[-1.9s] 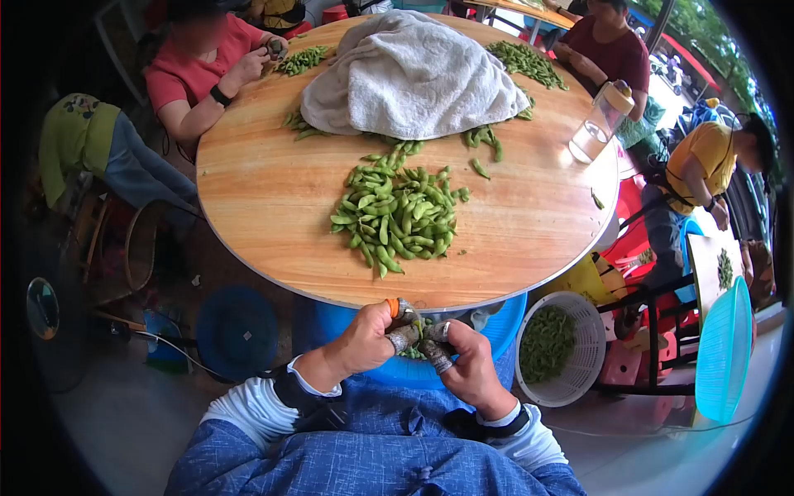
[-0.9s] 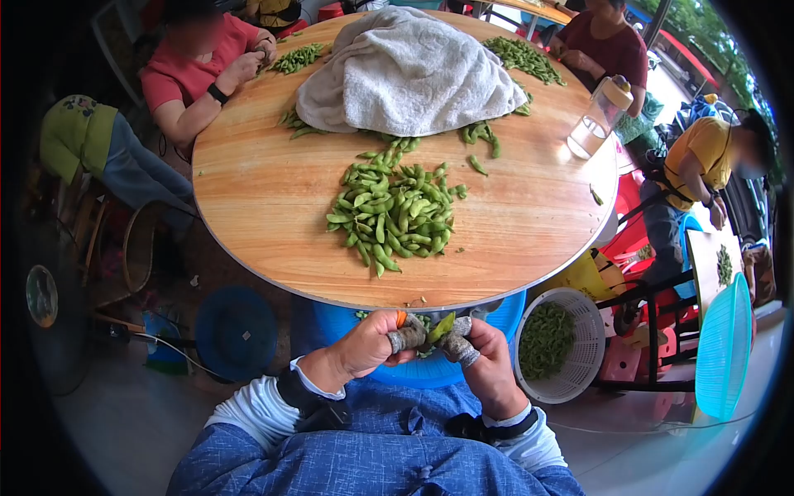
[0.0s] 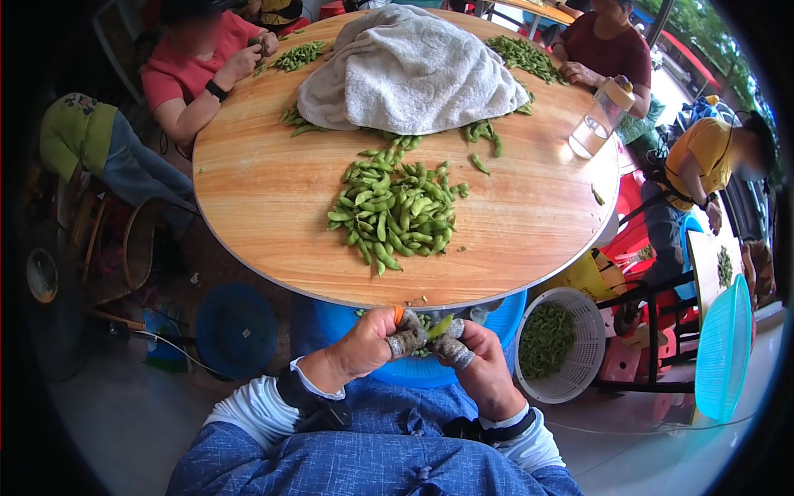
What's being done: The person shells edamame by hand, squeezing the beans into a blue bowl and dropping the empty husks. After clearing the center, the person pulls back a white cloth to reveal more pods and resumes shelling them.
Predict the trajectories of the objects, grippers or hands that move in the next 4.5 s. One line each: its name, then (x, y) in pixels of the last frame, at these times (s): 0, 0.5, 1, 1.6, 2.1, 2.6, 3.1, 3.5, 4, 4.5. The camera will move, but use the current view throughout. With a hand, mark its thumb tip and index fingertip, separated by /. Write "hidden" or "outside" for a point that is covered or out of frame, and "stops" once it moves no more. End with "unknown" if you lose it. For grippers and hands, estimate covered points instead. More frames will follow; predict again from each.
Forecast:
green edamame pod: (440, 326) (432, 323) (434, 322) (469, 328) hidden hidden hidden hidden hidden hidden
left hand: (429, 337)/(423, 341) (415, 348)/(409, 331) (423, 330)/(432, 325) (416, 353)/(428, 335) (371, 258)/(380, 251) (368, 262)/(376, 253) (378, 248)/(376, 241) stops
right hand: (440, 344)/(430, 330) (436, 338)/(428, 324) (433, 344)/(428, 328) (473, 338)/(470, 332) (534, 336)/(527, 328) (478, 337)/(474, 324) (421, 335)/(422, 325) (405, 311)/(402, 290) (413, 311)/(412, 293) (574, 319)/(571, 314)

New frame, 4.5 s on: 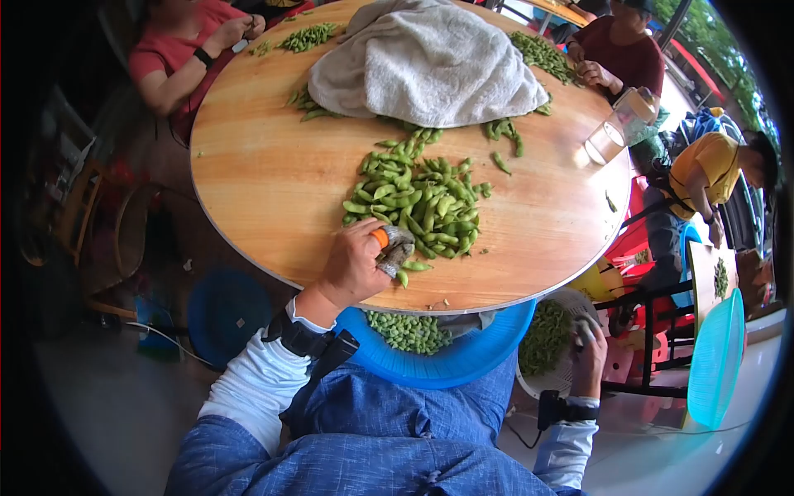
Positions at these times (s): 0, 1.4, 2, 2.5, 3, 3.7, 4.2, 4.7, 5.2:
green edamame pod: (416, 265) (429, 275) (427, 281) (399, 273) (417, 223) (440, 157) (439, 162) (444, 167) (442, 160)
left hand: (399, 252)/(399, 238) (426, 290)/(427, 278) (419, 295)/(422, 287) (396, 253)/(398, 252) (426, 243)/(425, 228) (413, 181)/(415, 167) (414, 171)/(413, 167) (418, 173)/(415, 170) (422, 153)/(430, 152)
right hand: (585, 325)/(581, 319) (523, 329)/(521, 320) (514, 352)/(517, 349) (419, 321)/(407, 303) (465, 244)/(453, 240) (453, 144)/(442, 146) (454, 151)/(443, 154) (453, 156)/(445, 161) (456, 163)/(445, 151)

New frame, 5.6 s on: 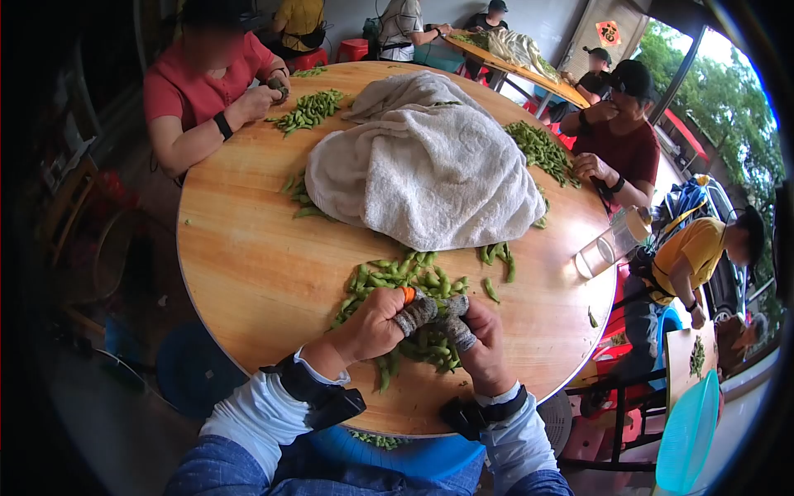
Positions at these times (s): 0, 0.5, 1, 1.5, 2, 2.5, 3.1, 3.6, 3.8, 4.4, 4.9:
green edamame pod: hidden hidden hidden hidden (438, 315) (437, 324) (452, 339) (453, 400) (442, 422) (432, 429) (439, 441)
left hand: (433, 308)/(432, 315) (408, 313)/(422, 305) (412, 482)/(421, 466) (417, 341)/(410, 331) (427, 322)/(426, 321) (430, 327)/(423, 330) (441, 342)/(447, 340) (441, 408)/(438, 405) (431, 420)/(432, 426) (422, 436)/(441, 433) (438, 449)/(441, 431)
right hand: (448, 326)/(436, 305) (437, 327)/(436, 315) (576, 428)/(581, 416) (500, 406)/(502, 391) (447, 325)/(438, 318) (447, 328)/(437, 319) (466, 350)/(456, 335) (457, 417)/(457, 411) (452, 444)/(455, 435) (445, 446)/(444, 433) (450, 446)/(443, 437)

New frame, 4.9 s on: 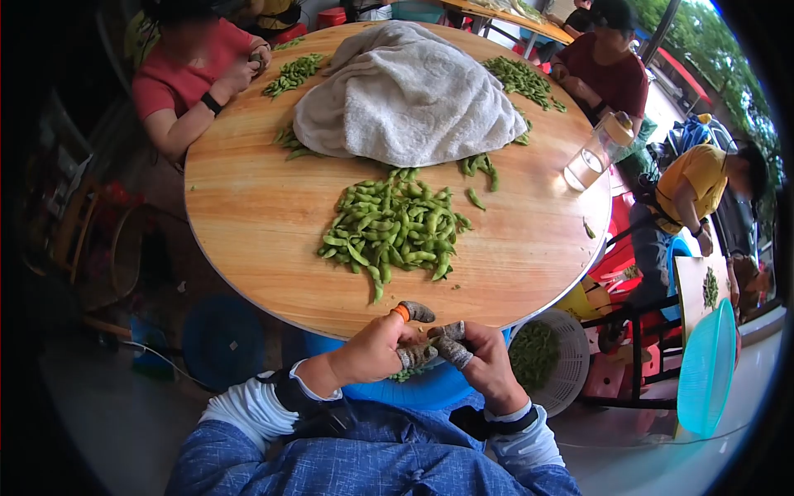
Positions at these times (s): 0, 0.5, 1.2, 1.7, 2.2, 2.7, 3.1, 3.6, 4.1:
green edamame pod: (429, 341) (427, 346) (514, 355) hidden hidden hidden hidden hidden hidden
left hand: (430, 352)/(433, 333) (421, 350)/(431, 339) (399, 392)/(413, 385) (409, 252)/(408, 248) (418, 326)/(418, 340) (426, 346)/(428, 352) (411, 345)/(414, 325) (433, 348)/(430, 341) (421, 337)/(421, 352)
right hand: (440, 345)/(433, 337) (432, 363)/(433, 348) (522, 354)/(524, 347) (515, 345)/(515, 334) (445, 334)/(431, 321) (439, 338)/(431, 323) (438, 338)/(428, 326) (443, 344)/(433, 329) (439, 346)/(432, 333)

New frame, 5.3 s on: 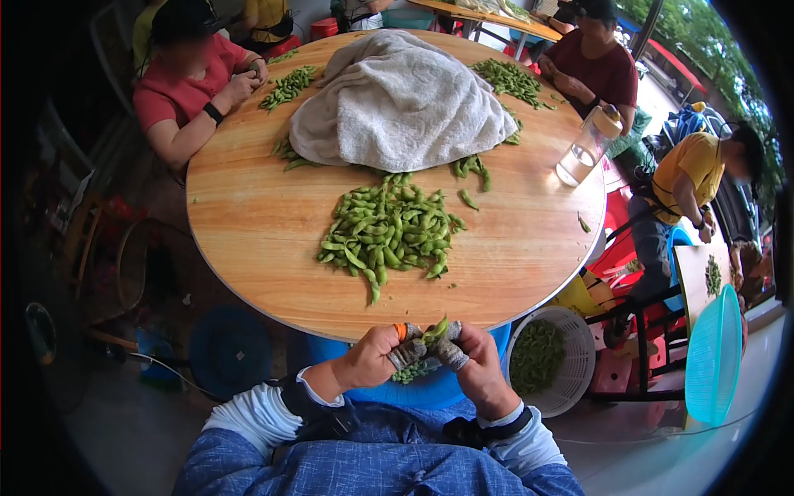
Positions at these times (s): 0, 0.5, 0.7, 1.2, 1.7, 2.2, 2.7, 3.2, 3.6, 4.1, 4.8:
green edamame pod: (435, 330) (429, 334) (425, 335) (420, 353) (441, 357) hidden hidden hidden hidden hidden hidden
green edamame pod: hidden hidden hidden (437, 271) (437, 271) (437, 271) (437, 271) (435, 264) (443, 298) (433, 297) (431, 314)
left hand: (423, 352)/(432, 344) (421, 348)/(432, 342) (412, 345)/(426, 339) (417, 362)/(420, 355) (413, 364)/(426, 358) (407, 336)/(418, 336) (411, 375)/(423, 370) (403, 373)/(414, 362) (429, 308)/(433, 283) (427, 314)/(423, 320) (429, 330)/(426, 335)
right hand: (438, 347)/(430, 334) (434, 354)/(432, 341) (438, 357)/(440, 343) (434, 365)/(427, 361) (455, 371)/(449, 360) (456, 351)/(450, 332) (526, 285)/(526, 273) (452, 278)/(443, 269) (460, 292)/(444, 279) (455, 305)/(444, 292) (444, 314)/(434, 308)

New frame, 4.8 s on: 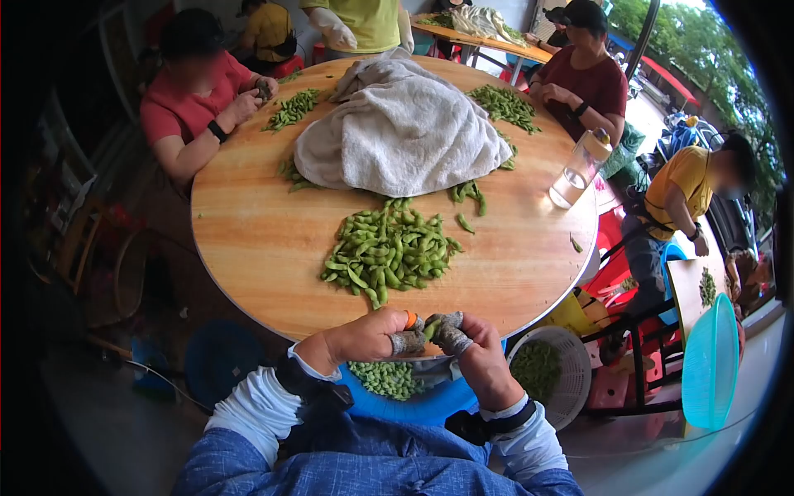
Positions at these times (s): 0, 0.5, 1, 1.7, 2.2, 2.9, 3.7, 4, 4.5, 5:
green edamame pod: (431, 329) (423, 323) (422, 336) (415, 334) (488, 306) (540, 283) stops
left hand: (428, 343)/(425, 349) (407, 325)/(414, 322) (427, 347)/(423, 342) (409, 344)/(418, 344) (415, 394)/(434, 376) (386, 276)/(389, 273) (429, 344)/(423, 344) (428, 344)/(420, 354) (429, 352)/(424, 353) (422, 374)/(432, 347)
right hand: (442, 328)/(433, 324) (433, 332)/(423, 320) (436, 343)/(431, 334) (434, 357)/(433, 343) (498, 314)/(506, 298) (496, 307)/(496, 294) (443, 333)/(441, 315) (443, 351)/(432, 337) (437, 349)/(428, 340) (445, 346)/(435, 334)

